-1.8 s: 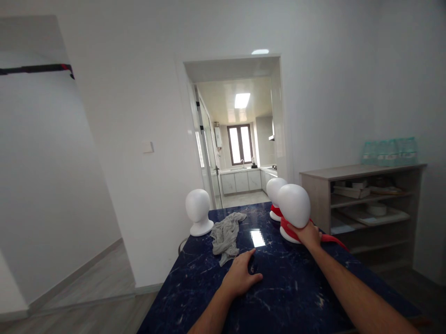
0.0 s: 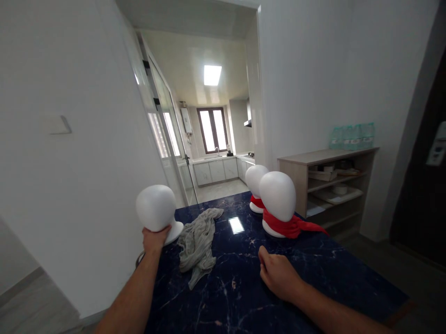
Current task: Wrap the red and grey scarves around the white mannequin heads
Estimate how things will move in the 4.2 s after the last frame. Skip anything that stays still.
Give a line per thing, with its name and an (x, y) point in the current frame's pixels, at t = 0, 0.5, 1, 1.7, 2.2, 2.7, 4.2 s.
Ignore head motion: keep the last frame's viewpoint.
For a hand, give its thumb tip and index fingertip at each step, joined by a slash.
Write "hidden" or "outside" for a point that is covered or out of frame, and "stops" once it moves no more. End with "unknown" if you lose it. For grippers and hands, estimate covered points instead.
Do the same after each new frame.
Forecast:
white mannequin head: (157, 212) (156, 212) (222, 253) (239, 255) stops
grey scarf: (198, 243) (198, 243) (198, 243) (198, 243) (198, 243) (193, 255) (360, 285)
left hand: (171, 226)/(151, 227) (171, 230)/(159, 223) (242, 266)/(226, 251) (240, 284)/(222, 260) (194, 266)/(195, 257) (162, 245)/(168, 256) outside/(70, 91)
right hand: (265, 266)/(260, 264) (265, 265)/(260, 260) (258, 274)/(248, 255) (261, 280)/(249, 254) (269, 263)/(256, 246) (269, 260)/(259, 250) (302, 214)/(297, 220)

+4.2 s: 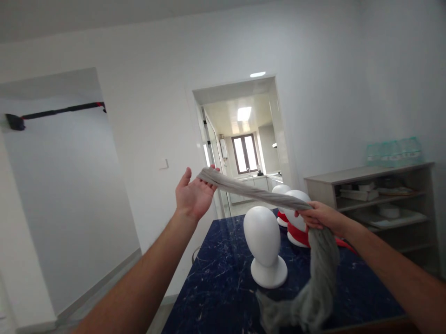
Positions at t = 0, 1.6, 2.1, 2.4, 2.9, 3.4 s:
grey scarf: (322, 246) (283, 272) (282, 272) (281, 271) (282, 275) (281, 283)
right hand: (297, 212)/(297, 217) (285, 256)/(283, 255) (289, 269)/(287, 262) (277, 269)/(273, 270) (288, 277)/(281, 270) (287, 266)/(281, 266)

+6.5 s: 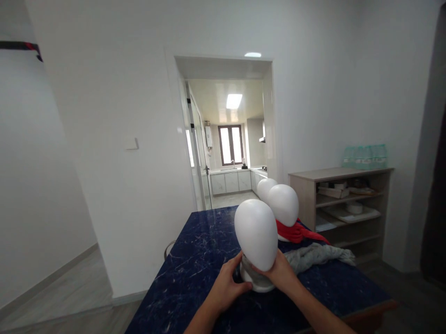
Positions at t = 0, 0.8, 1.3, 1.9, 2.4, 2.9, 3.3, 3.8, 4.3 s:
white mannequin head: (256, 240) (293, 239) (315, 239) stops
grey scarf: (305, 257) (310, 265) (312, 269) (323, 274) stops
left hand: (250, 288)/(244, 251) (247, 276)/(244, 253) (247, 275)/(244, 255) (248, 276)/(244, 254) (258, 275)/(259, 253) (256, 273)/(258, 259) stops

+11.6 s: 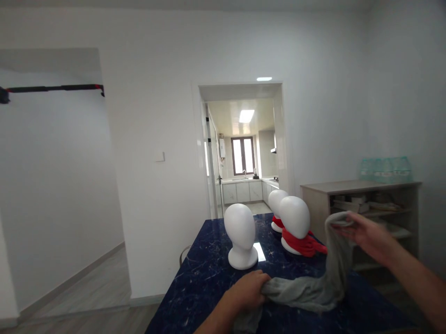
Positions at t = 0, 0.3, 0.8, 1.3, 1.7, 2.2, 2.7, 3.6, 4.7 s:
white mannequin head: (240, 232) (240, 232) (240, 233) (219, 219) (202, 215) (206, 215) stops
white mannequin head: (295, 221) (295, 221) (295, 221) (295, 221) (295, 221) (295, 221) (295, 221) hidden (242, 230)
grey scarf: (317, 290) (269, 297) (276, 291) stops
red scarf: (307, 246) (307, 246) (307, 246) (307, 246) (307, 246) (307, 246) (307, 246) hidden (262, 255)
left hand: (268, 302)/(273, 289) (250, 274)/(247, 273) (249, 258)/(231, 238) (226, 236)/(214, 229) (209, 230)/(202, 224) (210, 231)/(205, 226) (220, 239)/(215, 240) (235, 254)/(234, 251) (241, 264)/(228, 240)
right hand: (332, 221)/(324, 224) (272, 261)/(271, 264) (277, 246)/(274, 248) (265, 252)/(262, 255) (263, 253)/(260, 254) (263, 254)/(261, 253) (271, 244)/(270, 243) unknown

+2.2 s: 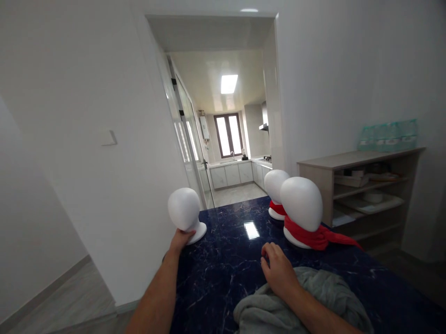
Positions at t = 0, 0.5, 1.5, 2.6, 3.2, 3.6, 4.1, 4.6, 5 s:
white mannequin head: (302, 209) (302, 209) hidden (235, 230) stops
red scarf: (318, 238) (318, 238) hidden (263, 258) (324, 270) (356, 270) (312, 290) (295, 296) (295, 296)
left hand: (193, 231)/(186, 226) (207, 242)/(200, 243) (227, 263)/(226, 258) (237, 273)/(217, 243) (219, 272)/(215, 245) (209, 270)/(215, 257) (222, 266)/(222, 252) (240, 260)/(217, 239) (245, 253)/(230, 237)
right hand: (265, 259)/(262, 259) (275, 247)/(274, 246) unknown

